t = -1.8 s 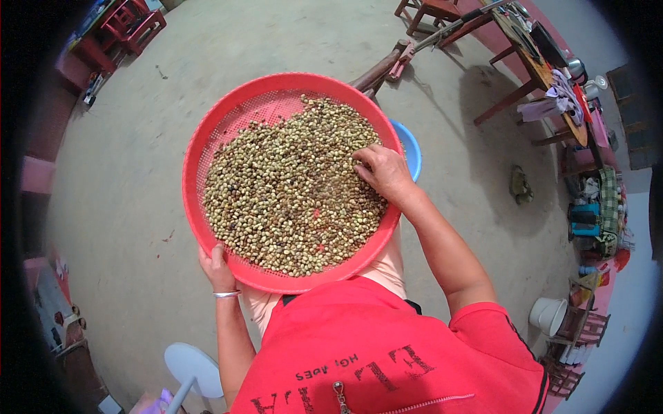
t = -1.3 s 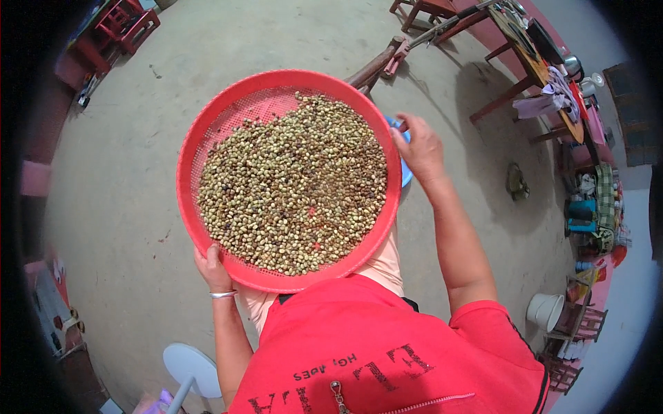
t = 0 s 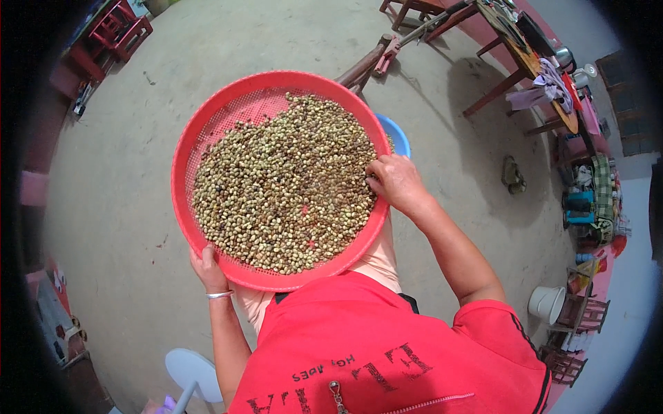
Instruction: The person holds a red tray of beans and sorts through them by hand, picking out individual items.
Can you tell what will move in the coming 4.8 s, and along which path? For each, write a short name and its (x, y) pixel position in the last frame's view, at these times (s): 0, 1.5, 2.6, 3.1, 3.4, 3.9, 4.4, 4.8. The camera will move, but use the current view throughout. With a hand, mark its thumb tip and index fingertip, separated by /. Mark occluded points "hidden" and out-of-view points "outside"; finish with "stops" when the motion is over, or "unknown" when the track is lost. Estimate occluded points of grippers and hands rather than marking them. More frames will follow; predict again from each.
right hand: (375, 181)/(377, 175) (361, 187)/(364, 182) (365, 170)/(368, 164) (348, 190)/(350, 182) (349, 187)/(351, 184) (376, 204)/(374, 195) (377, 202)/(375, 194) (372, 208)/(371, 198)

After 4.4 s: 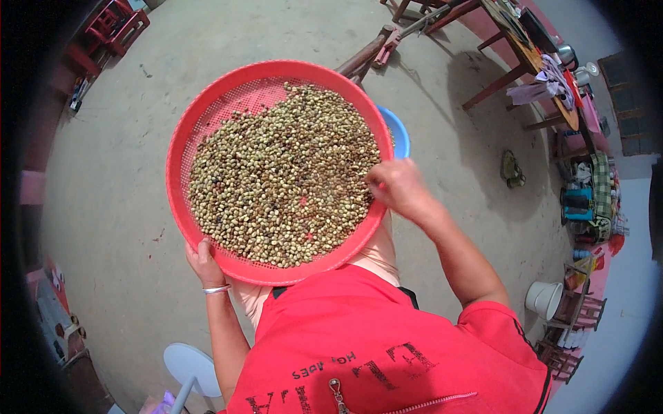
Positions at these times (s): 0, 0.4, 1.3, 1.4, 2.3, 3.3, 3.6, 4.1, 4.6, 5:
right hand: (375, 193)/(373, 186) (370, 199)/(369, 190) (364, 200)/(363, 195) (371, 194)/(371, 190) (381, 172)/(385, 166) (392, 155)/(395, 148) (351, 197)/(350, 189) (353, 195)/(352, 188) (356, 210)/(356, 200) (367, 188)/(369, 181)

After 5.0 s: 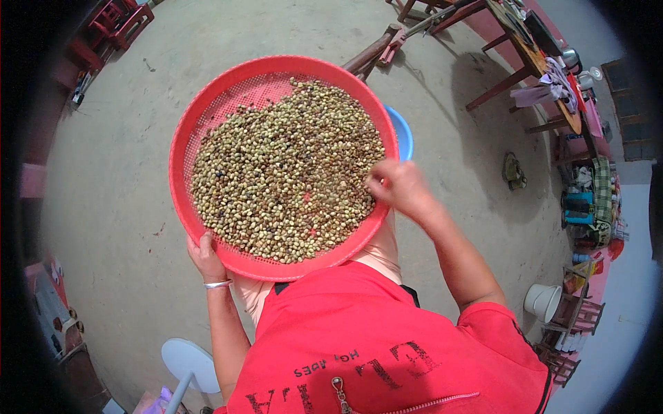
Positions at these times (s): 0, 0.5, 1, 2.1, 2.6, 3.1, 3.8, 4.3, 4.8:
right hand: (372, 185)/(374, 178) (349, 204)/(351, 200) (399, 151)/(400, 144) (377, 197)/(377, 192) (373, 199)/(376, 196) (375, 198)/(377, 194) (376, 194)/(377, 188) (363, 208)/(366, 202) (395, 155)/(399, 149)

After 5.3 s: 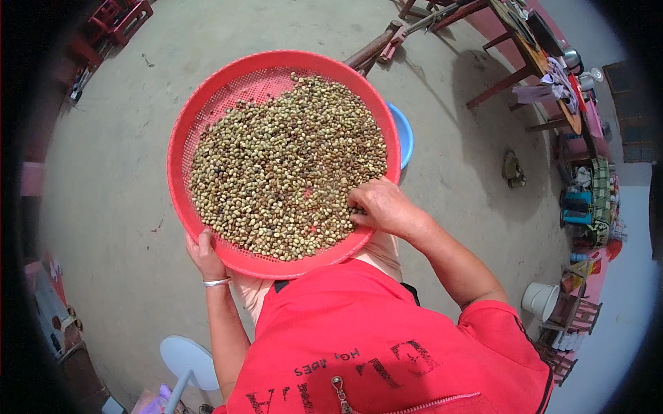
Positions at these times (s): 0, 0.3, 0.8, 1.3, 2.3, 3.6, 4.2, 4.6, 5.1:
right hand: (359, 216)/(359, 207) (359, 213)/(359, 206) (398, 154)/(401, 145) (358, 213)/(359, 206) (364, 207)/(365, 201) (352, 214)/(355, 206) (384, 175)/(383, 166) (353, 213)/(352, 204) (358, 204)/(359, 197)

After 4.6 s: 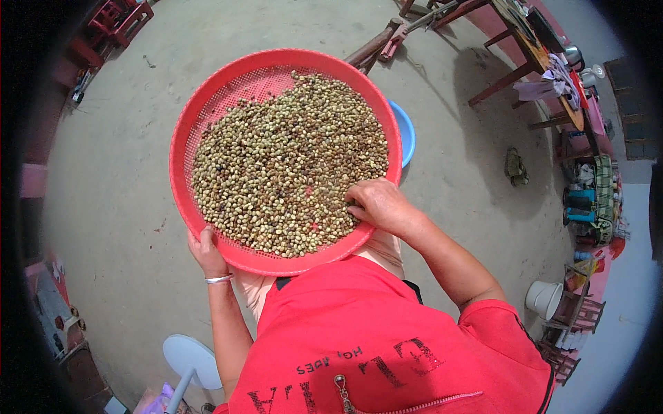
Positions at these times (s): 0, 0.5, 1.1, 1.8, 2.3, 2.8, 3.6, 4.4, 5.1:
right hand: (355, 210)/(354, 201) (360, 201)/(360, 194) (334, 229)/(328, 221) (355, 201)/(354, 195) (348, 213)/(336, 210) (340, 186)/(338, 181) (395, 132)/(400, 119) (344, 180)/(348, 178) (326, 159)/(328, 156)

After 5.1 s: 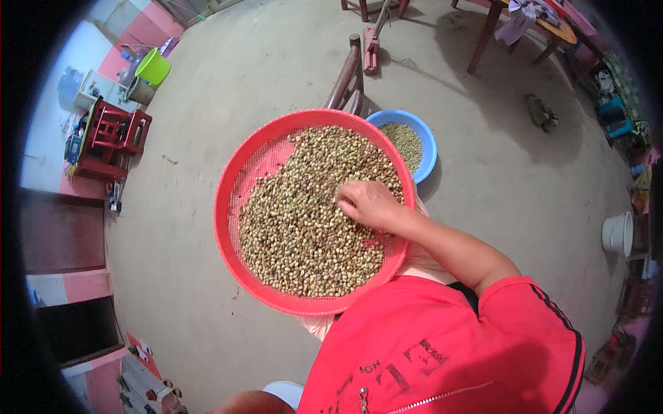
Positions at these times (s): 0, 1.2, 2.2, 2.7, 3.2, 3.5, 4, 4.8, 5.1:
right hand: (343, 201)/(345, 198) (379, 128)/(384, 125) (321, 180)/(325, 173) (396, 133)/(397, 124) (307, 215)/(307, 212) (293, 209)/(293, 203) (313, 234)/(312, 228) (300, 207)/(301, 199) (304, 206)/(303, 199)

